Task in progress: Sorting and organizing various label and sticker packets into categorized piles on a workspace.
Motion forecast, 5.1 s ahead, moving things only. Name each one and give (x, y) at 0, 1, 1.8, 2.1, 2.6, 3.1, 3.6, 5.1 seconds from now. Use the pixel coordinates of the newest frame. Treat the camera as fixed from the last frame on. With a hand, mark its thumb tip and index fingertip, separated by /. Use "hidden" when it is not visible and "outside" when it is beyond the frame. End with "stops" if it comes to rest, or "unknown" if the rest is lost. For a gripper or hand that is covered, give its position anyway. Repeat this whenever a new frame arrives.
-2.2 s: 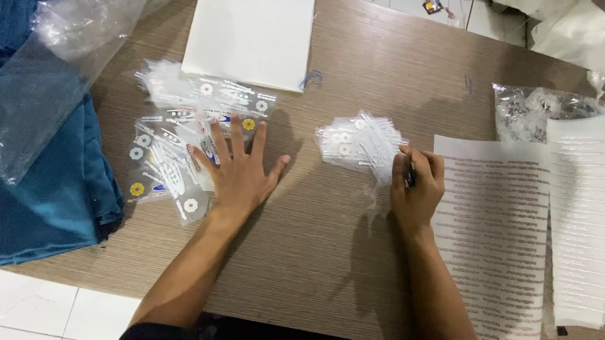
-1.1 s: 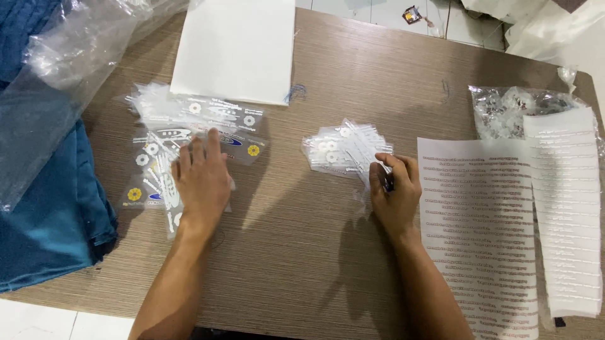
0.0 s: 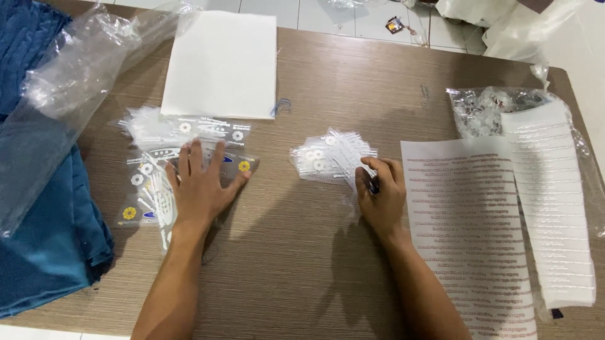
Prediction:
black thread snips: (372, 183) (361, 192) (362, 186) (375, 179) (396, 174) (385, 176) (349, 189) (333, 189)
clear label with yellow flower and blue logo: (219, 160) (248, 168) (316, 173) (327, 168) (354, 161) (345, 177) (303, 161) (294, 216)
frosted sponsor label with yellow flower: hidden hidden (317, 221) (317, 221) (290, 190) (280, 171) stops
loose pile of clear printed labels: (164, 190) (195, 195) (230, 202) stops
left hand: (250, 171)/(221, 147) (286, 161)/(269, 165) (303, 200)/(307, 156) (324, 221)/(333, 185) (322, 239)/(321, 192) (337, 224)/(323, 167) (294, 164)/(299, 169) (308, 191)/(310, 185)
right hand: (359, 168)/(363, 160) (345, 180)/(345, 172) (346, 181)/(343, 179) (363, 171)/(358, 169) (390, 163)/(386, 163) (376, 164)/(374, 163) (330, 190)/(330, 192) (332, 186)/(333, 207)

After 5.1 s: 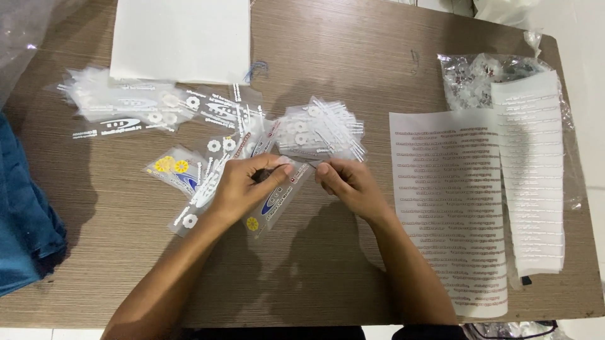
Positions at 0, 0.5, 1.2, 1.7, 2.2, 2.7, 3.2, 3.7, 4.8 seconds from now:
black thread snips: (320, 166) (318, 168) (346, 165) (354, 159) (328, 179) (312, 175) (323, 170) (386, 140) (357, 145)
clear label with yellow flower and blue logo: (276, 196) (274, 198) (292, 180) (298, 137) (273, 169) (285, 204) (285, 204) (330, 138) (321, 140)
frosted sponsor label with yellow flower: (264, 142) (264, 142) (264, 142) (264, 142) (264, 142) (264, 142) (264, 142) (259, 147) (231, 129)
left hand: (291, 169)/(294, 162) (291, 172)/(295, 166) (298, 183)/(299, 184) (263, 142)/(257, 136) (257, 141)/(259, 134) (291, 172)/(297, 172) (293, 171)/(300, 171) (261, 170)/(259, 151) (273, 167)/(264, 135)
right hand: (318, 163)/(319, 186) (318, 166)/(321, 189) (319, 164)/(320, 170) (331, 162)/(337, 164) (332, 177)/(319, 189) (309, 173)/(302, 175) (318, 170)/(310, 179) (362, 137)/(363, 139) (337, 143)/(364, 127)

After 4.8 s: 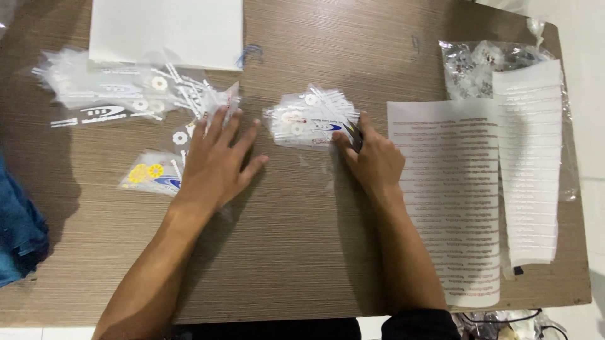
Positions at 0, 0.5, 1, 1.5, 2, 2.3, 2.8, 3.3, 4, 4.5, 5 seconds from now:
black thread snips: (354, 135) (370, 138) (358, 145) (383, 137) (366, 140) (364, 142) (241, 177) (223, 173) (323, 109) (286, 219) (311, 171)
clear label with yellow flower and blue logo: (317, 129) (320, 130) (296, 148) (329, 116) (329, 116) (329, 116) (329, 116) (329, 116) hidden hidden hidden
frosted sponsor label with yellow flower: (222, 118) (219, 124) (219, 124) (222, 129) (224, 131) (222, 134) (216, 135) (216, 135) (258, 110) (242, 159) (249, 175)
loose pile of clear printed labels: (184, 165) (186, 163) (186, 163) (190, 167) (192, 169) (189, 173) (185, 181) (181, 175) stops
left hand: (267, 158)/(258, 124) (273, 155)/(269, 124) (278, 161)/(283, 145) (208, 121)/(189, 104) (223, 134)/(203, 109) (220, 122)/(197, 105) (160, 92)/(180, 96) (152, 93)/(181, 97) (166, 88)/(207, 112) (253, 148)/(276, 144) (278, 185)/(286, 167)
right hand: (334, 133)/(361, 116) (342, 135)/(352, 124) (328, 143)/(329, 138) (362, 120)/(374, 126) (345, 129)/(360, 129) (334, 136)/(347, 137) (211, 187)/(217, 156) (223, 185)/(217, 157) (297, 92)/(297, 112) (254, 208)/(249, 188) (275, 152)/(285, 128)

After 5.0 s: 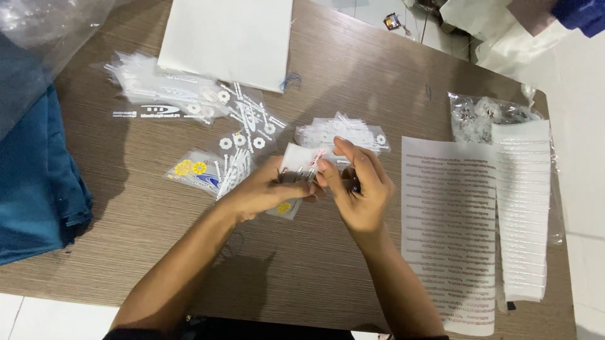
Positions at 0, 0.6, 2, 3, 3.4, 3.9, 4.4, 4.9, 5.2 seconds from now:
black thread snips: (351, 179) (337, 196) (373, 188) (365, 183) (359, 189) (358, 191) (360, 194) (373, 194) (406, 179)
frosted sponsor label with yellow flower: (297, 177) (300, 181) (304, 167) (318, 182) (316, 183) (316, 184) (318, 186) (320, 188) (340, 174)
transparent sponsor label with yellow flower: hidden hidden hidden hidden hidden hidden hidden (302, 181) (287, 176)
left hand: (315, 190)/(321, 177) (321, 196)/(323, 176) (317, 173)/(316, 153) (316, 184)/(311, 164) (328, 191)/(323, 170) (326, 192)/(320, 170) (326, 194)/(321, 170) (321, 175)/(318, 172) (301, 143)/(308, 147)
right hand: (321, 161)/(335, 141) (327, 161)/(325, 162) (362, 180)/(348, 171) (369, 179)/(353, 201) (359, 181)/(351, 207) (357, 182)/(354, 211) (358, 183)/(359, 214) (350, 185)/(348, 192) (379, 170)/(374, 174)

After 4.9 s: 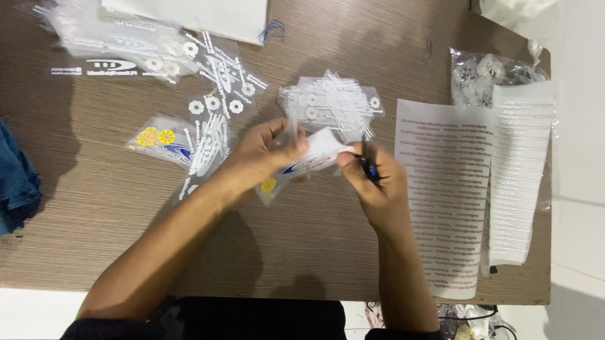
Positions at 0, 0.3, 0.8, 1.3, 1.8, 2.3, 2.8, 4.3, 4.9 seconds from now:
black thread snips: (367, 165) (405, 148) (429, 124) (407, 124) (318, 175) (309, 173) (307, 173) (369, 151) (393, 114)
frosted sponsor label with yellow flower: (307, 159) (329, 143) (352, 115) (337, 134) (315, 112) (318, 113) (332, 113) (334, 114) (362, 87)
transparent sponsor label with yellow flower: (286, 151) (269, 145) (263, 132) (272, 139) (265, 132) (268, 135) (269, 136) (273, 137) (256, 132)
left hand: (308, 145)/(305, 140) (284, 106)/(292, 110) (269, 104)/(280, 97) (306, 140)/(302, 129) (293, 128)/(292, 119) (298, 130)/(297, 119) (301, 131)/(301, 121) (301, 133)/(299, 124) (278, 107)/(277, 109)
right hand: (341, 155)/(339, 163) (375, 138)/(368, 143) (401, 113)/(398, 115) (379, 121)/(377, 123) (322, 169)/(323, 200) (309, 170)/(317, 198) (305, 173)/(320, 199) (348, 150)/(342, 164) (370, 97)/(372, 102)

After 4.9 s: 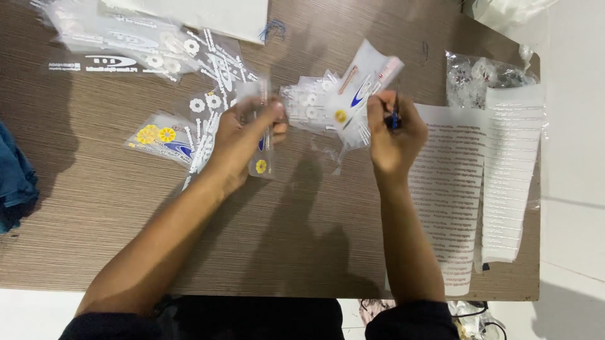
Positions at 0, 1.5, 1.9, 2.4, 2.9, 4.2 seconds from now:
black thread snips: (394, 115) (293, 175) (309, 187) (336, 184) (327, 175) (356, 173)
frosted sponsor label with yellow flower: (364, 88) (330, 108) stops
transparent sponsor label with yellow flower: (260, 130) (262, 122) (266, 122) (271, 129) (288, 122) (298, 196)
left hand: (283, 107)/(281, 108) (265, 96)/(278, 95) (267, 96)/(280, 97) (273, 109)/(290, 104) (290, 118)/(298, 123) (324, 170)/(332, 165)
right hand: (372, 98)/(373, 103) (296, 181)/(287, 155) (316, 198)/(308, 180) (329, 199)/(330, 181) (315, 177)/(323, 174) (353, 165)/(352, 195)

